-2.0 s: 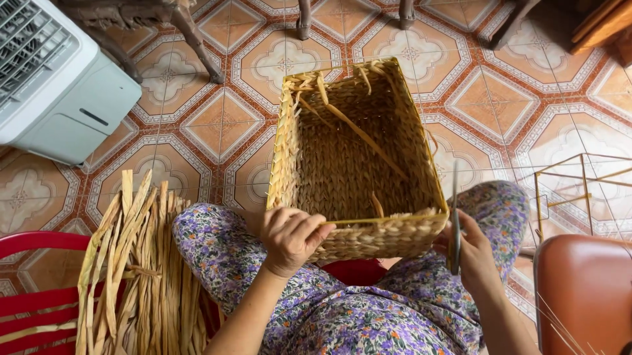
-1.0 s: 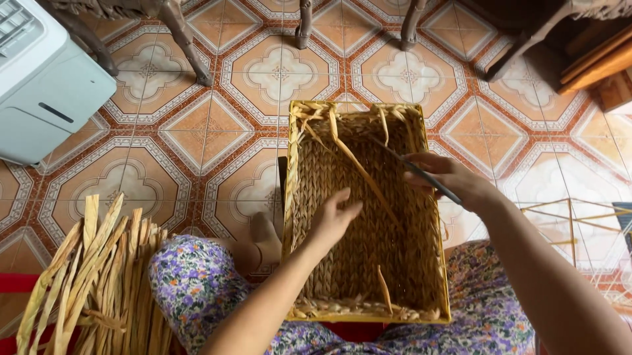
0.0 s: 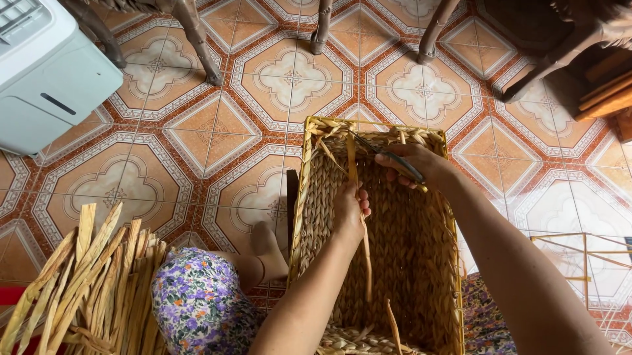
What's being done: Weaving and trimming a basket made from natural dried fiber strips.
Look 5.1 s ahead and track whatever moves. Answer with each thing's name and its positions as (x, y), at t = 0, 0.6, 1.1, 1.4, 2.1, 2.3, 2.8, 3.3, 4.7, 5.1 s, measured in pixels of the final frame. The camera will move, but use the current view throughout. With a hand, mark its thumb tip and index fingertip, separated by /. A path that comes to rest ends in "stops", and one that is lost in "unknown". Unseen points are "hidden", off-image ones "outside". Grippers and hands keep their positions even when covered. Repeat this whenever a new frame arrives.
woven rectangular basket: (377, 242) (377, 242) (377, 242) (377, 242) (397, 227) (399, 238) (386, 257) stops
large metal scissors: (387, 158) (389, 162) (392, 159) (418, 187) (490, 280) (496, 273) (512, 314) outside outside outside
long dried fiber strip: (359, 209) (352, 214) (349, 216) (346, 222) (161, 291) outside (93, 347) (93, 347) hidden hidden
short dried fiber strip: (394, 325) (394, 325) (394, 325) (394, 325) (394, 325) (394, 325) (394, 325) (420, 312) (410, 299) (428, 317)
left hand: (352, 183)/(362, 185) (345, 179)/(354, 183) (342, 189)/(350, 191) (348, 188)/(359, 191) (160, 311)/(180, 296) outside (282, 307)/(284, 293) (423, 309)/(416, 309) (411, 305)/(406, 304) (417, 322)/(408, 316)
right hand: (379, 157)/(380, 158) (377, 162)/(378, 154) (382, 163)/(383, 157) (435, 186)/(400, 190) (478, 285)/(502, 261) (474, 279)/(504, 260) (510, 347)/(512, 296) outside outside outside

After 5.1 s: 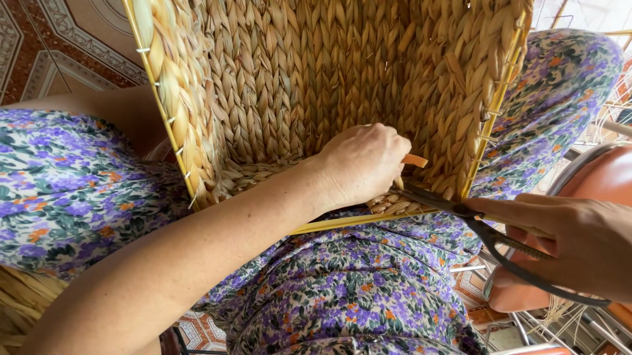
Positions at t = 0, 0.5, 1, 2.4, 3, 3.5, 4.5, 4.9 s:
large metal scissors: (479, 219) (471, 223) (392, 219) (393, 214) (384, 192) (386, 187) (354, 183) (361, 182)
short dried fiber strip: (412, 160) (359, 158) (351, 163) hidden hidden hidden hidden hidden
left hand: (396, 169)/(386, 162) (339, 156)/(343, 159) (322, 173)/(322, 175) (335, 132)/(332, 123) (334, 152)/(345, 134) (323, 152)/(332, 138) (306, 146)/(307, 136) (297, 144)/(299, 133)
right hand: (493, 262)/(469, 206) (483, 294)/(457, 201) (409, 278)/(386, 201) (399, 230)/(391, 198) (382, 242)/(388, 179) (403, 210)/(387, 192) (355, 203)/(352, 166) (368, 194)/(356, 177)

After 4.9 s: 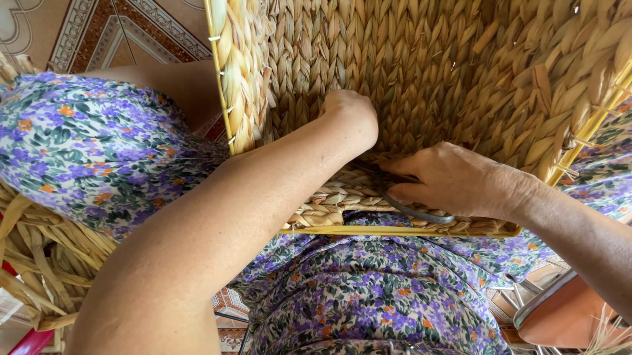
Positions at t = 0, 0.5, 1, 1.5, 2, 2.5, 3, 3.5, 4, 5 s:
large metal scissors: (390, 182) (377, 182) (396, 182) (384, 177) (386, 177) (386, 177) (386, 174) (377, 174) stops
left hand: (326, 135)/(329, 124) (321, 130)/(324, 119) (330, 151)/(336, 138) (329, 153)/(339, 137) (333, 153)/(340, 137) (336, 147)/(334, 133) (336, 142)/(336, 120) (336, 138)/(334, 122) (311, 142)/(320, 138) (314, 142)/(321, 133)
right hand: (397, 197)/(385, 177) (378, 194)/(373, 168) (390, 204)/(392, 166) (376, 196)/(373, 158) (374, 201)/(372, 158) (372, 202)/(374, 160) (366, 193)/(364, 160) (371, 188)/(363, 162) (366, 198)/(367, 162) (360, 188)/(354, 164)

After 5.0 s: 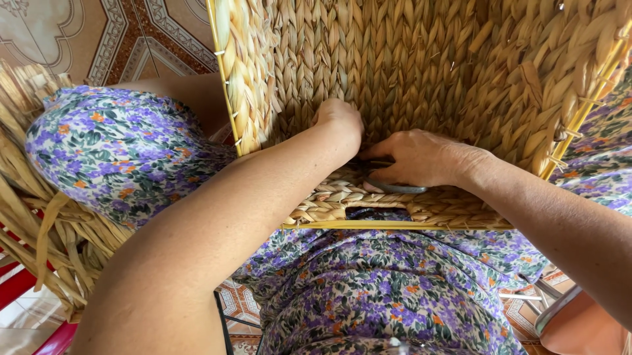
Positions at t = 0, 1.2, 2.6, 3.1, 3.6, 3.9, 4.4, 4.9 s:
large metal scissors: (377, 171) (378, 164) (370, 171) (405, 207) (384, 213) (392, 207) (387, 184) (373, 191)
short dried fiber strip: hidden hidden hidden (312, 188) (323, 186) (322, 170) (317, 175) (333, 168)
left hand: (321, 139)/(329, 131) (320, 135)/(322, 123) (322, 137)/(320, 116) (291, 188)/(293, 174) (299, 173)/(299, 176) (301, 164)/(292, 159) (296, 166)/(293, 161) (315, 157)/(306, 153)
right hand: (363, 182)/(358, 160) (368, 184)/(369, 152) (371, 184)/(362, 158) (419, 260)/(398, 186) (398, 248)/(373, 192) (414, 238)/(386, 193) (395, 231)/(378, 182) (386, 210)/(362, 172)

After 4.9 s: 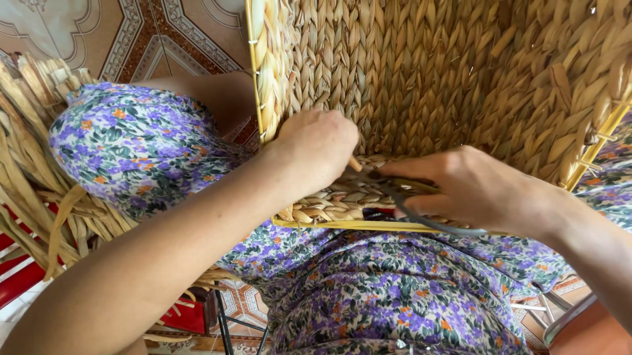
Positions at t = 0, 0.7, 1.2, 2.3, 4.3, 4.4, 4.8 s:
woven rectangular basket: (433, 91) (430, 89) (440, 94) (430, 93) (394, 72) (395, 58) (405, 67)
large metal scissors: (393, 187) (423, 226) (426, 228) (570, 240) (534, 198) (494, 197) (519, 221)
short dried fiber strip: (354, 164) (334, 202) (345, 201) hidden hidden hidden hidden
left hand: (337, 152)/(329, 148) (321, 174)/(322, 176) (325, 191)/(325, 193) (459, 177)/(451, 176) unknown
right hand: (406, 206)/(383, 168) (456, 268)/(418, 203) (443, 265)/(409, 211) outside (503, 200)/(509, 178) (470, 203)/(467, 186) (494, 243)/(525, 205)

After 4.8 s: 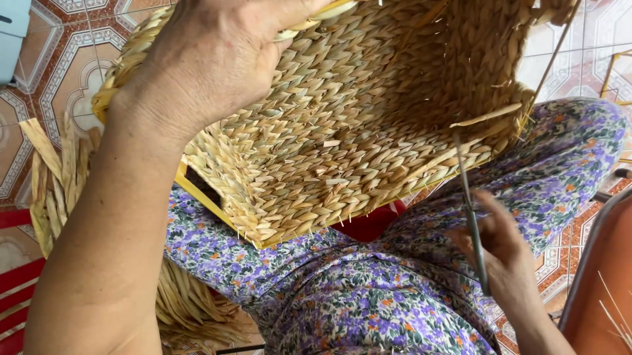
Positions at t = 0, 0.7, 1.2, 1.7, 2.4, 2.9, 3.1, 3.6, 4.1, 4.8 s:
woven rectangular basket: (331, 108) (298, 107) stops
large metal scissors: (470, 212) (444, 186) (444, 191) (532, 203) (533, 176) (525, 159) (524, 160) (512, 159) (462, 181) (450, 158)
medium dried fiber strip: (434, 164) (434, 164) (434, 164) (460, 137) (448, 129) (443, 129) (435, 127) (403, 101) (386, 101) (400, 112)
left hand: (284, 34)/(325, 4) (367, 153)/(375, 142) (416, 157)/(425, 139) (429, 155)/(418, 146) (411, 141)/(409, 144) (412, 142)/(409, 146) (410, 137)/(407, 142) (387, 119)/(393, 125) (384, 117)/(378, 122) (403, 126)/(391, 123)
right hand: (456, 235)/(471, 198) (448, 220)/(453, 180) (452, 223)/(458, 184) (522, 230)/(536, 196) (554, 191)/(526, 181) (543, 165)/(517, 165) (534, 167)/(512, 157) (520, 170)/(512, 165) (468, 209)/(464, 166) (452, 185)/(451, 142)

